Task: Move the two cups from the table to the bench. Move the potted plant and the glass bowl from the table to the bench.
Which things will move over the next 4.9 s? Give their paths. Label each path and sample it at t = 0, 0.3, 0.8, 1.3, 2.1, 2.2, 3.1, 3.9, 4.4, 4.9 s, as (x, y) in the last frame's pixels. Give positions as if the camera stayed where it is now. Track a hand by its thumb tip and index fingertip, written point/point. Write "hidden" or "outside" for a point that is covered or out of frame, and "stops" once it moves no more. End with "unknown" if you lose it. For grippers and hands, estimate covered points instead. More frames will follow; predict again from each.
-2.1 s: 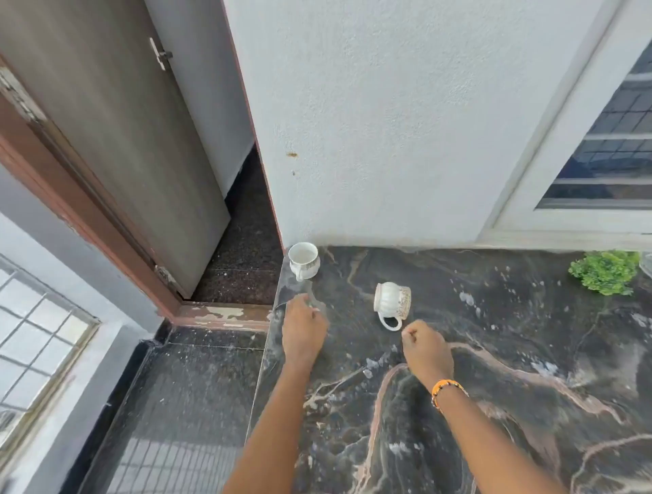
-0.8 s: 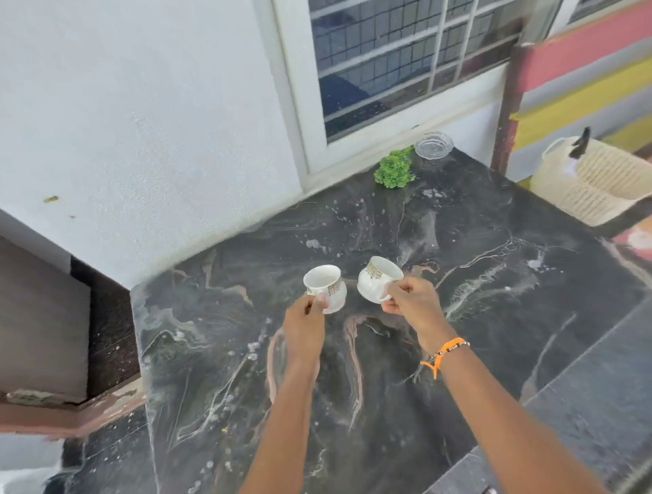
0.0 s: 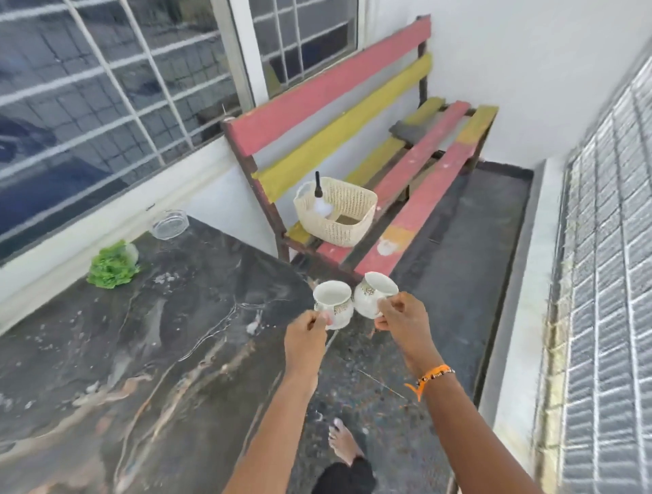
white cup: (333, 304) (373, 254) (373, 246) (370, 246) (372, 252) stops
white cup: (374, 294) (405, 250) (397, 238) (386, 236) (385, 242) stops
small green potted plant: (114, 265) (114, 265) (114, 265) (114, 265) (114, 265) (114, 265) (114, 265) (99, 260) (113, 245) (201, 227)
clear glass bowl: (169, 224) (169, 224) (169, 224) (169, 224) (169, 224) (169, 224) (169, 224) (167, 224) (171, 227) (247, 218)
left hand: (324, 316)/(327, 333) (366, 267)/(374, 273) (372, 257)/(378, 259) (373, 257)/(380, 257) (373, 261)/(368, 260) (368, 255)/(365, 254) (188, 278)/(180, 279) (116, 243)/(127, 267) (138, 246)/(129, 261) (221, 236)/(206, 241)
right hand: (382, 301)/(381, 311) (411, 258)/(413, 267) (403, 246)/(406, 247) (395, 246)/(396, 247) (390, 243)/(390, 246) (380, 239)/(381, 241) (207, 247)/(205, 250) (172, 225)/(177, 228) (183, 222)/(188, 220) (259, 212)/(263, 213)

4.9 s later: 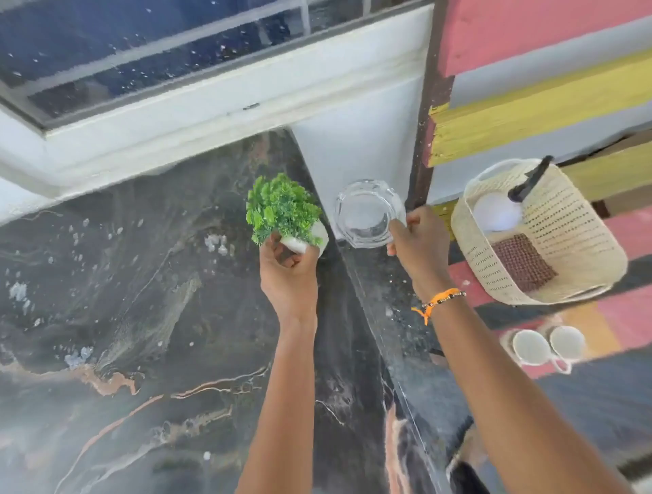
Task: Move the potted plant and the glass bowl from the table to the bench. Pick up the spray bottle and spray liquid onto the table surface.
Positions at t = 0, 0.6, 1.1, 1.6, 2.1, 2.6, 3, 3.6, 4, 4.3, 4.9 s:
small green potted plant: (285, 214) (643, 323) (647, 320) (637, 316) (641, 322) (641, 322) (641, 322) (641, 322) (641, 322) (641, 322) hidden
clear glass bowl: (370, 214) outside outside (647, 315) (651, 315) (651, 315) (651, 315) (651, 315) (651, 315) (651, 315) hidden
white spray bottle with black trigger: (501, 208) (501, 208) (501, 208) (501, 208) (501, 208) (501, 208) (501, 208) (522, 203) (582, 289) (599, 376) outside
left hand: (310, 241)/(286, 234) (620, 361)/(604, 337) (628, 340)/(616, 327) (617, 334)/(607, 321) (630, 341)/(614, 313) (601, 308)/(607, 295) (508, 250)/(513, 245) (484, 225)/(491, 222) (535, 266)/(563, 256) (513, 398)/(540, 391) outside
right hand: (394, 220)/(400, 224) outside outside outside outside (646, 291)/(648, 292) (542, 208)/(531, 200) (540, 185)/(541, 179) (599, 238)/(594, 237) (589, 353)/(617, 335) outside

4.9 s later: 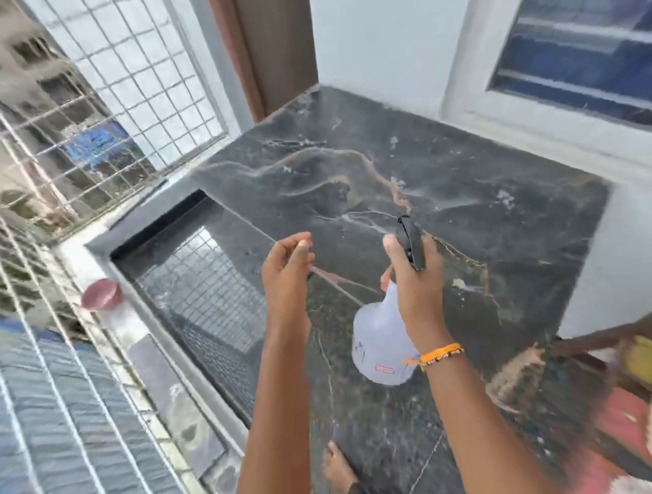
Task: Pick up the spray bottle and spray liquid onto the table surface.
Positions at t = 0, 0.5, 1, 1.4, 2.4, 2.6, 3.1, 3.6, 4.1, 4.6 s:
white spray bottle with black trigger: (387, 331) (314, 234) (295, 171) (284, 156) (338, 181) (343, 188) (409, 228) (447, 248) (378, 241) (253, 230)
left hand: (305, 243)/(313, 235) (245, 185)/(250, 178) (265, 125)/(270, 123) (264, 123)/(269, 122) (311, 141)/(320, 138) (325, 149)/(335, 146) (373, 196)/(394, 195) (396, 230)/(417, 201) (338, 215)/(343, 183) (233, 215)/(228, 194)
right hand: (387, 238)/(396, 256) (291, 160)/(307, 183) (286, 106)/(297, 129) (296, 98)/(287, 114) (368, 132)/(360, 136) (378, 142)/(371, 143) (453, 177)/(447, 179) (506, 206)/(501, 213) (421, 186)/(413, 190) (264, 164)/(259, 178)

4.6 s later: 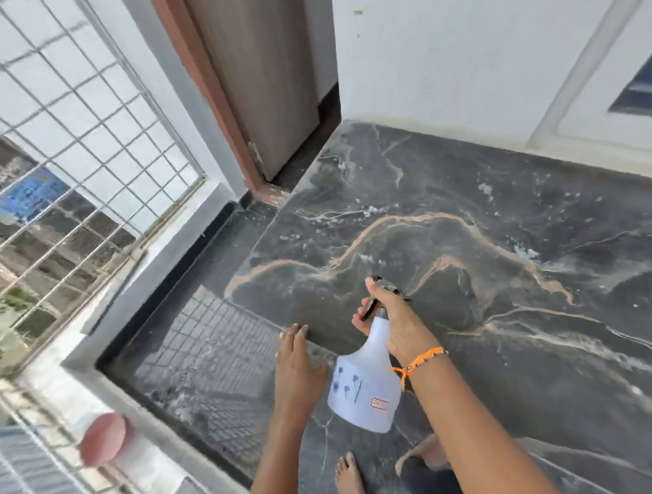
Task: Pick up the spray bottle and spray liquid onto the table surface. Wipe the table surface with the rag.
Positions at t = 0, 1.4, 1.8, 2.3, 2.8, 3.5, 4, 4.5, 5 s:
white spray bottle with black trigger: (367, 379) outside outside outside outside outside stops
left hand: (325, 357)/(303, 322) (645, 493)/outside outside outside outside outside outside outside outside
right hand: (362, 279)/(363, 304) outside outside outside outside outside outside outside outside

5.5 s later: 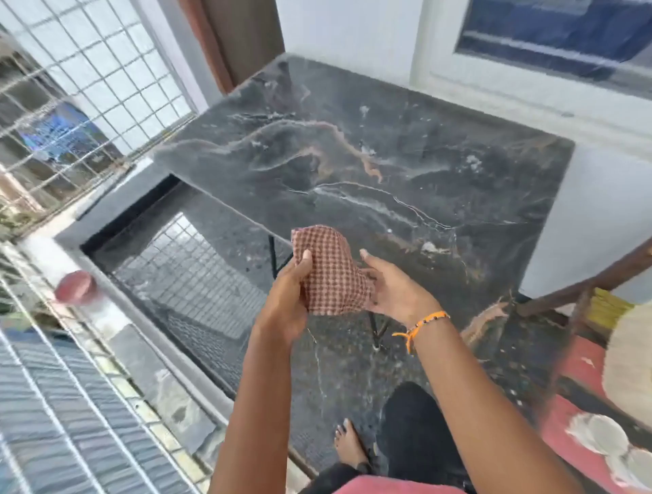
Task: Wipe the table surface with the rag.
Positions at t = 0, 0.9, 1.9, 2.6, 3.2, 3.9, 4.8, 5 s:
red checkered rag: (330, 271) (273, 139) (256, 103) (272, 76) (263, 78) (287, 67) (334, 67) (352, 74)
left hand: (309, 252)/(329, 252) (254, 143)/(256, 147) (212, 106)/(222, 98) (226, 101)/(231, 86) (233, 95)/(237, 81) (255, 103)/(249, 77) (268, 101)/(265, 81) (269, 102)/(266, 81)
right hand: (356, 254)/(346, 273) (277, 126)/(273, 118) (257, 114)/(274, 102) (263, 83)/(275, 72) (248, 80)/(255, 71) (270, 72)/(284, 62) (328, 76)/(340, 66) (352, 83)/(368, 76)

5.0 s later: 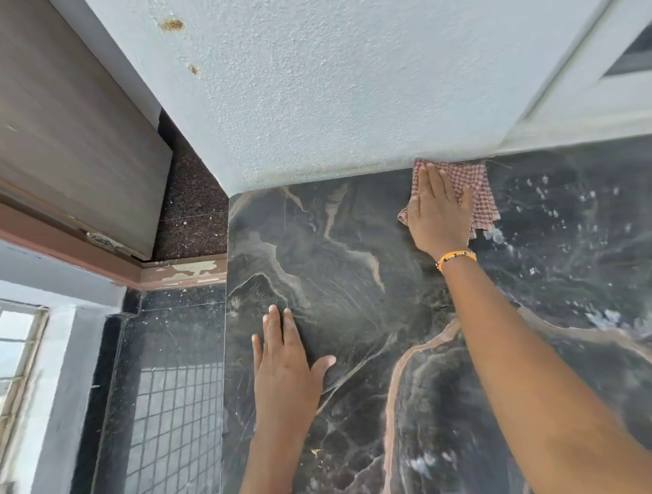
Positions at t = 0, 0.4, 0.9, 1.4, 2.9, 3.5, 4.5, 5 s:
red checkered rag: (451, 199) (408, 243) (279, 327) (499, 317) (586, 350) outside outside (521, 182)
left hand: (331, 340)/(278, 298) (321, 344)/(277, 304) (210, 396)/(233, 390) (334, 452)/(293, 396) (532, 437)/(470, 356) (587, 372)/(508, 303) (578, 334)/(501, 271) (600, 336)/(522, 270)
right hand: (416, 198)/(424, 169) (370, 251)/(378, 216) (256, 368)/(236, 329) (457, 323)/(464, 284) (542, 366)/(531, 317) (637, 274)/(636, 237) (606, 235)/(615, 201) (495, 203)/(482, 171)

